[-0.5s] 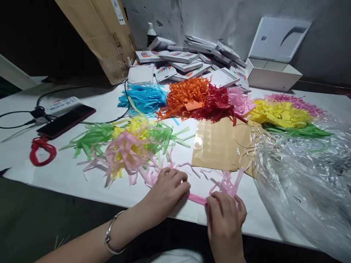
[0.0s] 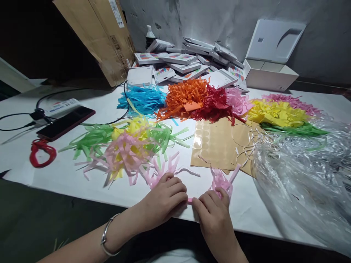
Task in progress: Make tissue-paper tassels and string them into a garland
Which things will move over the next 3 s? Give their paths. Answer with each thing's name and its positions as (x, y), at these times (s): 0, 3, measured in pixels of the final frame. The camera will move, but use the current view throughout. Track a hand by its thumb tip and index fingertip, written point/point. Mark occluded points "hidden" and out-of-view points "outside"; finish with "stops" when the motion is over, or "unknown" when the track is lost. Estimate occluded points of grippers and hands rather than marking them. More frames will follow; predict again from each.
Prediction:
pink fringed tissue-paper tassel: (190, 199) (269, 217)
right hand: (198, 201)/(191, 204) (336, 211)/(314, 212)

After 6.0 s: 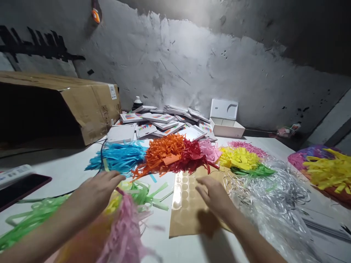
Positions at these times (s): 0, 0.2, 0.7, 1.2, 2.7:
pink fringed tissue-paper tassel: (124, 230) (124, 215) stops
red fringed tissue-paper tassel: hidden hidden (195, 153) (172, 170) outside
clear plastic bag: (277, 226) (277, 226) (277, 226) (276, 221) (286, 240)
left hand: (107, 185)/(126, 184) (159, 164)/(167, 162) (195, 138)/(194, 137) (175, 161)/(168, 154) (186, 258)/outside
right hand: (198, 186)/(195, 183) (195, 162)/(196, 158) (205, 148)/(206, 142) (238, 195)/(240, 189) outside

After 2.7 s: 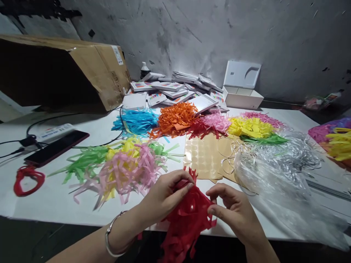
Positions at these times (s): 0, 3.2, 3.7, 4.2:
red fringed tissue-paper tassel: (188, 216) (221, 182) (226, 185) (232, 188)
bunch of spare red fringed tissue: hidden (197, 143) (201, 120) (202, 124)
left hand: (191, 184)/(192, 190) (213, 163)/(216, 164) (215, 111)/(215, 108) (231, 193)/(232, 196)

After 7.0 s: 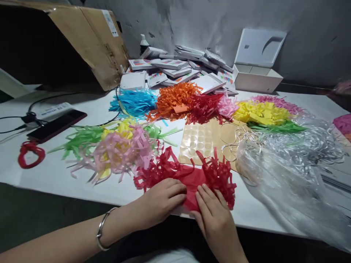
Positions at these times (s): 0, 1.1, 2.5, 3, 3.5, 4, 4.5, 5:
left hand: (181, 202)/(190, 201) (179, 188)/(183, 190) (183, 183)/(187, 187) (183, 174)/(179, 180) (185, 181)/(188, 179) (183, 182)/(181, 185) stops
right hand: (197, 209)/(194, 194) (200, 190)/(195, 191) (196, 189)/(190, 186) (203, 183)/(202, 189) (196, 185)/(193, 186) (204, 189)/(199, 189) (201, 183)/(196, 183) (193, 185)/(189, 189)

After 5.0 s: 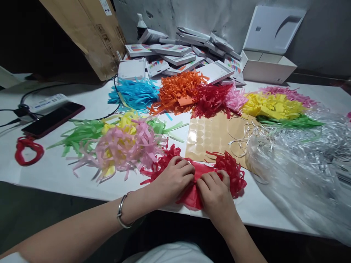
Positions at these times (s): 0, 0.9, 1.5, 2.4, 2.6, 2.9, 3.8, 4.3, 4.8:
red fringed tissue-paper tassel: (196, 181) (202, 180) (210, 171) outside outside (312, 231) (276, 245) (316, 249) (281, 220)
red fringed tissue-paper sheet: hidden hidden (188, 164) (201, 153) (202, 150) stops
left hand: (191, 181)/(192, 183) (199, 179)/(193, 183) (199, 200)/(206, 186) (196, 171)/(200, 155) (212, 175)/(215, 172) outside (343, 247)/(309, 238) (324, 192)/(331, 190) (280, 181)/(280, 188)
right hand: (203, 183)/(198, 187) (209, 183)/(204, 183) (228, 171)/(224, 168) outside outside outside (306, 237)/(324, 231) outside (302, 204)/(290, 211)

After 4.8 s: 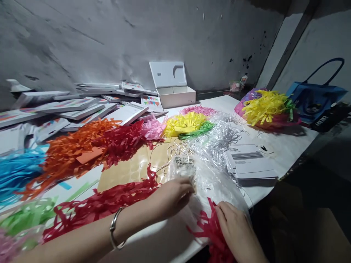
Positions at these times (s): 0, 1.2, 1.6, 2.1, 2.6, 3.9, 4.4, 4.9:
red fringed tissue-paper tassel: (215, 234) outside outside outside outside outside stops
red fringed tissue-paper sheet: (104, 205) (104, 205) (104, 205) (104, 205) (104, 205) (85, 249) (93, 247) (98, 246)
left hand: (192, 196)/(197, 202) (183, 242)/(185, 241) outside outside unknown
right hand: (219, 205)/(217, 218) (191, 244)/(183, 257) outside unknown

